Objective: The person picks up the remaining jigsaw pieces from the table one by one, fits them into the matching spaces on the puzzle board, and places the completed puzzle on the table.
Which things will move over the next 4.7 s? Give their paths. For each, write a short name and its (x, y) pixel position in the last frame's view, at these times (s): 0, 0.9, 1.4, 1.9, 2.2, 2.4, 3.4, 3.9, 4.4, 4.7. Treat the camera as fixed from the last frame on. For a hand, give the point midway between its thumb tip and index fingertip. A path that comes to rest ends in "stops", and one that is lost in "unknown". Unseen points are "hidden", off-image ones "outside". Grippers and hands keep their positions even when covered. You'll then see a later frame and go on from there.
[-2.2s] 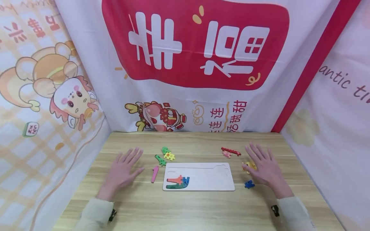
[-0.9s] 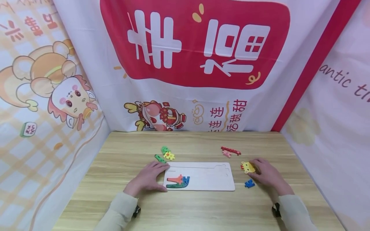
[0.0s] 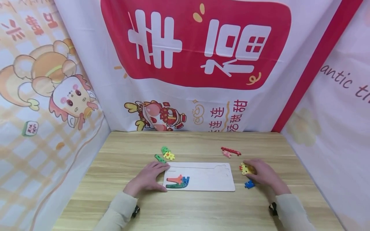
yellow giraffe head puzzle piece: (247, 169) (249, 168) (248, 168) (243, 163) (240, 163) (239, 163) (226, 169) (222, 170) stops
right hand: (241, 168) (242, 164) (244, 160) (241, 158) (237, 160) (236, 162) (224, 169) (220, 169) stops

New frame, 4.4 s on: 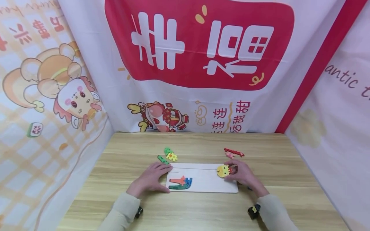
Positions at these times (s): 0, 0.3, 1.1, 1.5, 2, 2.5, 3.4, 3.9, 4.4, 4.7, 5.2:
small blue puzzle piece: (252, 186) (252, 186) (252, 186) (252, 186) (252, 186) (252, 186) (252, 186) (253, 185) (250, 181) (243, 172) (239, 162)
right hand: (222, 170) (222, 170) (222, 171) (222, 171) (222, 171) (222, 171) (228, 168) (245, 182) (243, 182) (237, 173) (234, 163)

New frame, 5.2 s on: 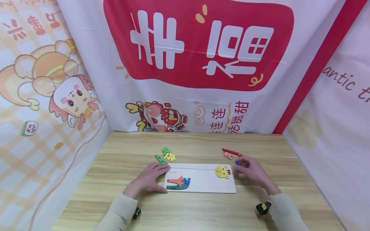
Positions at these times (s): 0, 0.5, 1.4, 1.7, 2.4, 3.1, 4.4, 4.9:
small blue puzzle piece: (238, 163) (233, 161) (232, 160) (231, 161) (233, 159) (232, 162) (230, 164) (223, 166)
right hand: (232, 164) (230, 159) (226, 159) (226, 160) (228, 158) (226, 162) (224, 164) (217, 167)

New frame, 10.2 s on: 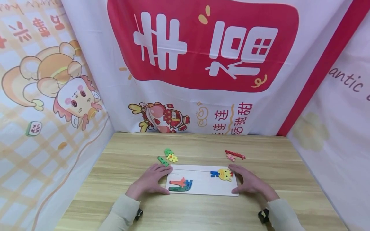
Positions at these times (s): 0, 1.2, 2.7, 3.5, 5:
small light pink puzzle piece: (231, 157) (230, 157) (236, 166) (232, 165) (211, 172)

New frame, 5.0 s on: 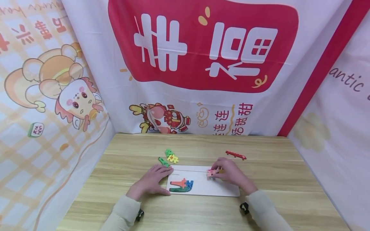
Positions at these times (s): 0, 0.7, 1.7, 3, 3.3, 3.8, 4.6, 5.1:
small green puzzle piece: (169, 153) (169, 153) (169, 153) (169, 153) (169, 153) (169, 153) (169, 153) (160, 154)
right hand: (208, 173) (203, 174) (205, 175) (224, 177) (225, 178) unknown

